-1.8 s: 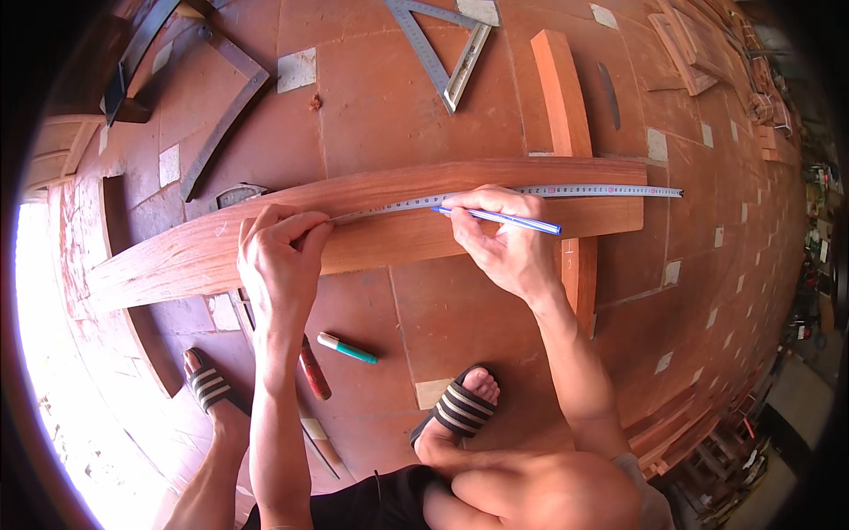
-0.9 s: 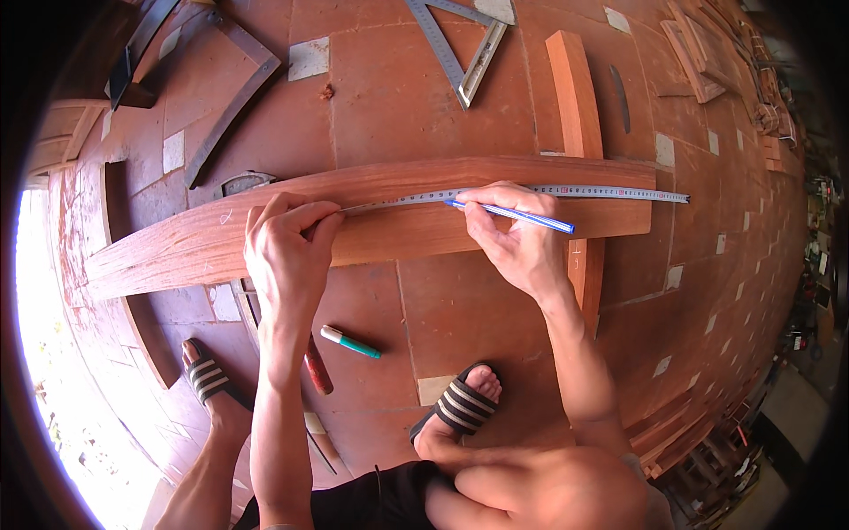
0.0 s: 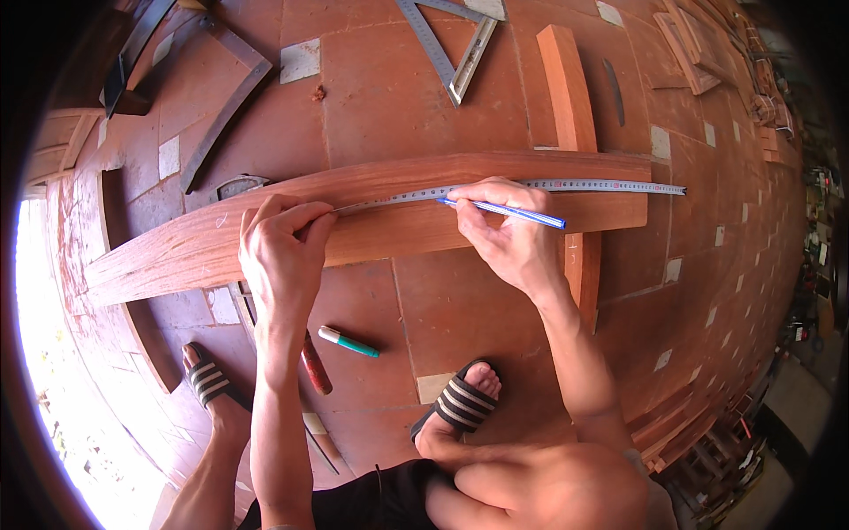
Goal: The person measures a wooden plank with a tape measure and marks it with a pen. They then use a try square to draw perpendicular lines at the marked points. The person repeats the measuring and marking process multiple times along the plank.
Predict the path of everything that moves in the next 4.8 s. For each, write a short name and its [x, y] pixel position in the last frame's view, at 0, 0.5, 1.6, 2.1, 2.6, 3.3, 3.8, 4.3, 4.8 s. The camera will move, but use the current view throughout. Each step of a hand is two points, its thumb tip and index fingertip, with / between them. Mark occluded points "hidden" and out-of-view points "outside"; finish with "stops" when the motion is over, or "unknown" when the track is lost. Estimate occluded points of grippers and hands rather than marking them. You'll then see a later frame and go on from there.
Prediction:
red tape measure: [419, 195] [430, 183] [327, 202] [324, 202] [300, 211] [312, 208] [283, 216] [257, 226] [256, 229]
blue ballpoint pen: [503, 211] [631, 200] [515, 205] [513, 206] [527, 198] [544, 192] [338, 242] [304, 244] [300, 247]
left hand: [324, 218]/[320, 207] [277, 217]/[276, 207] [172, 249]/[173, 243] [172, 248]/[172, 241] [186, 246]/[182, 235] [206, 241]/[203, 232] [204, 244]/[202, 235] [202, 250]/[198, 238] [201, 252]/[198, 239]
right hand: [462, 206]/[455, 191] [603, 164]/[603, 139] [482, 185]/[485, 183] [483, 187]/[488, 183] [494, 183]/[502, 174] [515, 186]/[527, 164] [298, 218]/[302, 192] [274, 240]/[272, 228] [273, 244]/[268, 233]

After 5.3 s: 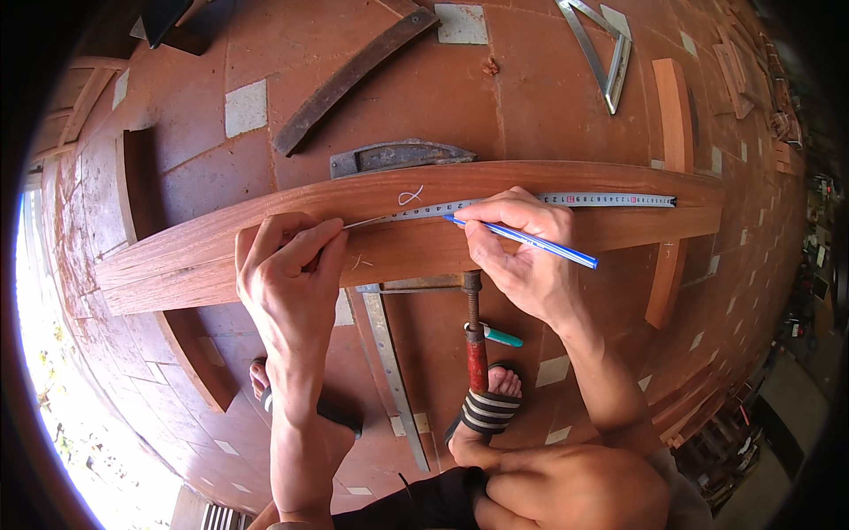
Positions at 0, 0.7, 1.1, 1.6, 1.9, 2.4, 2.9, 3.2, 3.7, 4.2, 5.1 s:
red tape measure: [432, 211] [433, 210] [434, 210] [296, 86] [264, 199] [297, 218] [292, 221] [293, 219] [293, 220] [290, 220] [304, 222]
blue ballpoint pen: [521, 238] [522, 239] [528, 239] [743, 217] [655, 203] [560, 220] [525, 224] [529, 222] [533, 220] [533, 219] [507, 233]
left hand: [333, 238]/[329, 221] [333, 236]/[328, 220] [333, 238]/[329, 221] [114, 187]/[122, 179] [147, 245]/[149, 240] [187, 255]/[183, 240] [196, 251]/[193, 238] [196, 251]/[193, 241] [196, 251]/[194, 241] [195, 253]/[193, 243] [188, 257]/[186, 246]
right hand: [472, 230]/[467, 216] [470, 229]/[467, 218] [476, 231]/[472, 218] [687, 168]/[692, 145] [587, 164]/[600, 164] [513, 192]/[524, 188] [474, 196]/[487, 191] [476, 195]/[489, 188] [477, 195]/[492, 187] [481, 194]/[494, 187] [468, 200]/[473, 194]

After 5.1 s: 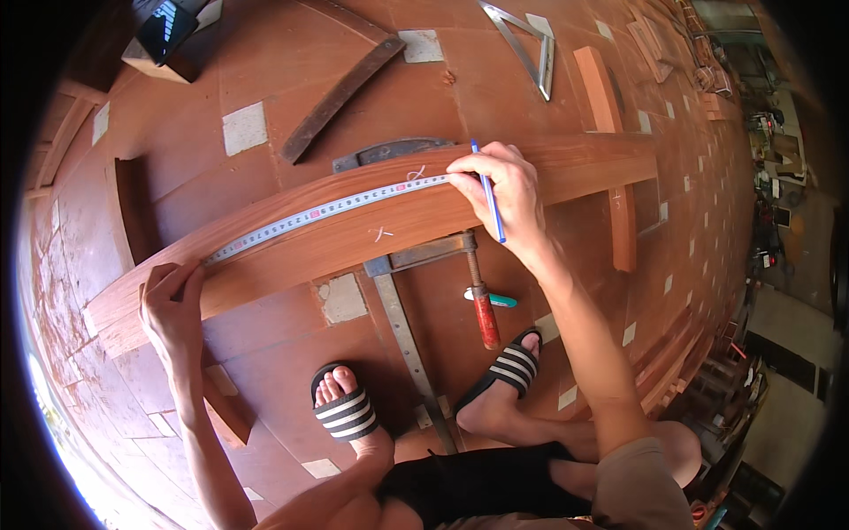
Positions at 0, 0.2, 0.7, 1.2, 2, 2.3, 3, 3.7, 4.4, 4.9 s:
red tape measure: [318, 212] [323, 211] [327, 208] [316, 218] [319, 224] [318, 225] [314, 227] [315, 228] [254, 185] [249, 349]
blue ballpoint pen: [488, 192] [483, 197] [482, 197] [480, 204] [468, 208] [466, 210] [463, 213] [462, 214] [559, 225] [558, 214]
left hand: [194, 272]/[191, 262] [187, 274]/[185, 263] [183, 273]/[181, 264] [191, 279]/[186, 268] [193, 280]/[188, 269] [189, 281]/[186, 269] [187, 281]/[185, 270] [185, 282]/[183, 271] [169, 293]/[174, 300] [258, 340]/[255, 339]
right hand: [453, 173]/[457, 167] [449, 178]/[454, 171] [457, 175]/[455, 164] [428, 203]/[422, 186] [429, 205]/[418, 188] [429, 206]/[417, 188] [427, 210]/[417, 190] [426, 211]/[418, 194] [521, 203]/[526, 195] [522, 187]/[523, 206]

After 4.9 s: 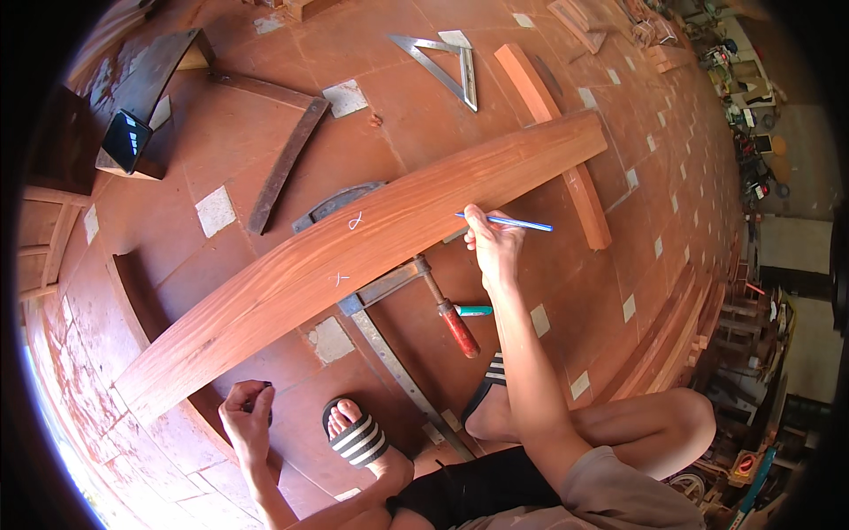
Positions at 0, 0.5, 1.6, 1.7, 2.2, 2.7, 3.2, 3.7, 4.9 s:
red tape measure: [261, 401] [295, 352] [282, 409] stops
blue ballpoint pen: [507, 221] [322, 125] [285, 206] [276, 212] [279, 224] [284, 224] [283, 223] [249, 228] [214, 327]
dark L-shaped try square: [288, 95] [288, 95] [257, 302] [241, 319] [245, 318] [243, 314] [243, 314] [232, 323] [260, 361]
left hand: [268, 393]/[265, 392] [314, 363]/[310, 355] [241, 374]/[272, 359] [248, 365]/[281, 354] [259, 341]/[285, 344] stops
right hand: [466, 206]/[471, 223] [310, 127]/[326, 147] [273, 237]/[260, 206] [266, 242]/[253, 211] [270, 250]/[252, 218] [273, 252]/[258, 219] [273, 252]/[258, 219] [215, 255]/[214, 232] [238, 346]/[236, 331]

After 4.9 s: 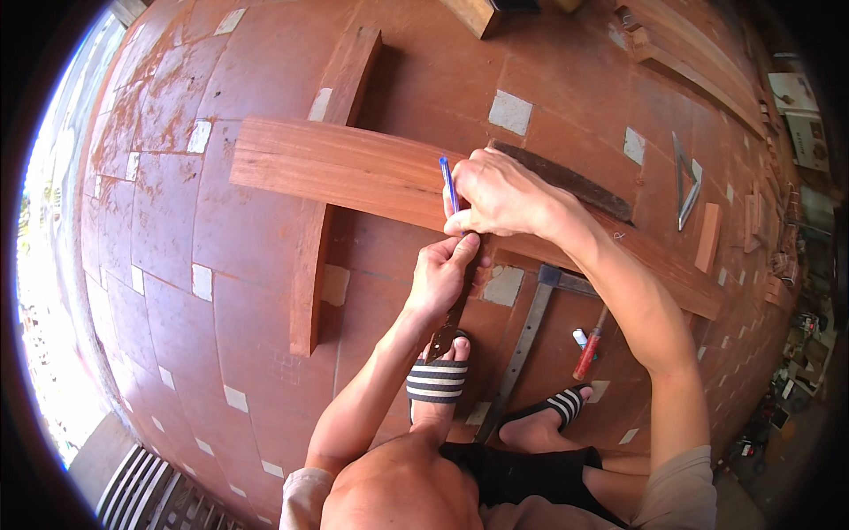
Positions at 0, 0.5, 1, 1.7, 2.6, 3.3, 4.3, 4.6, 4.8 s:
blue ballpoint pen: [450, 185] [456, 168] [465, 151] [535, 124] [559, 170] [560, 171] [427, 171] [424, 173] [420, 184]
dark L-shaped try square: [474, 252] [477, 226] [481, 215] [484, 203] [454, 193] [458, 193] [451, 219] stops
left hand: [476, 234]/[485, 258] [476, 233]/[484, 257] [476, 234]/[483, 258] [476, 235]/[484, 260] [444, 224]/[453, 250] stops
right hand: [461, 221]/[466, 209] [458, 203]/[468, 191] [468, 190]/[474, 178] [503, 134]/[507, 125] [522, 181]/[530, 148] [525, 182]/[531, 150] [420, 200]/[434, 188] [421, 194]/[429, 183] [424, 201]/[431, 188]

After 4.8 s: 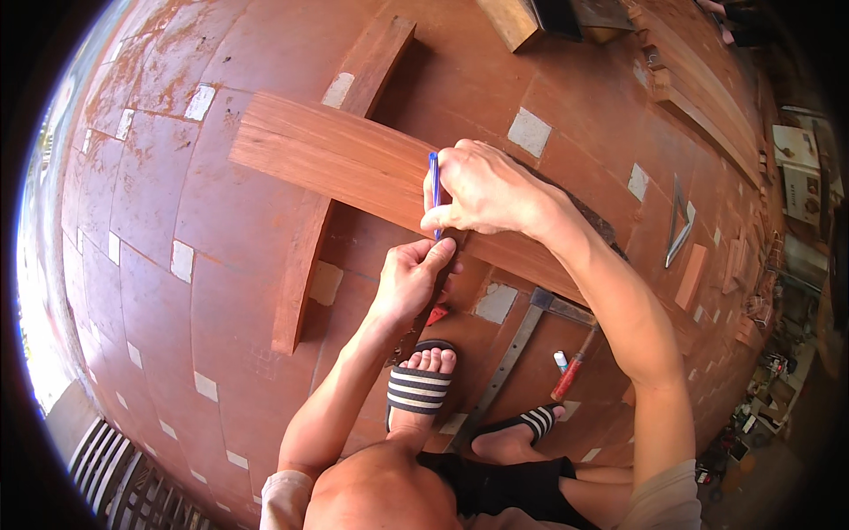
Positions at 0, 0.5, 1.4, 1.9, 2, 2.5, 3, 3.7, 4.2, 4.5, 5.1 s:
blue ballpoint pen: [435, 193] [451, 157] [493, 111] [489, 322] [520, 330] [543, 361] [551, 350] [565, 355] [617, 284] [615, 274] [616, 270]
dark L-shaped try square: [456, 238] [460, 220] [464, 205] [500, 161] [559, 165] [567, 256] [561, 268] [565, 271] [546, 261] stops
left hand: [452, 239]/[456, 262] [452, 241]/[453, 268] [448, 240]/[451, 268] [514, 247]/[507, 201] [559, 265]/[548, 207] [557, 192]/[548, 173] [552, 207]/[547, 187] [549, 205]/[545, 184] [552, 208]/[550, 187] [552, 210]/[545, 185] [557, 211]/[554, 189]
right hand: [438, 212]/[446, 199] [447, 183]/[455, 173] [468, 131]/[477, 129] [453, 343]/[499, 286] [485, 335]/[538, 292] [546, 338]/[524, 348] [551, 333]/[554, 320] [570, 336]/[569, 324] [625, 268]/[612, 264] [620, 260]/[609, 255] [621, 258]/[610, 253]

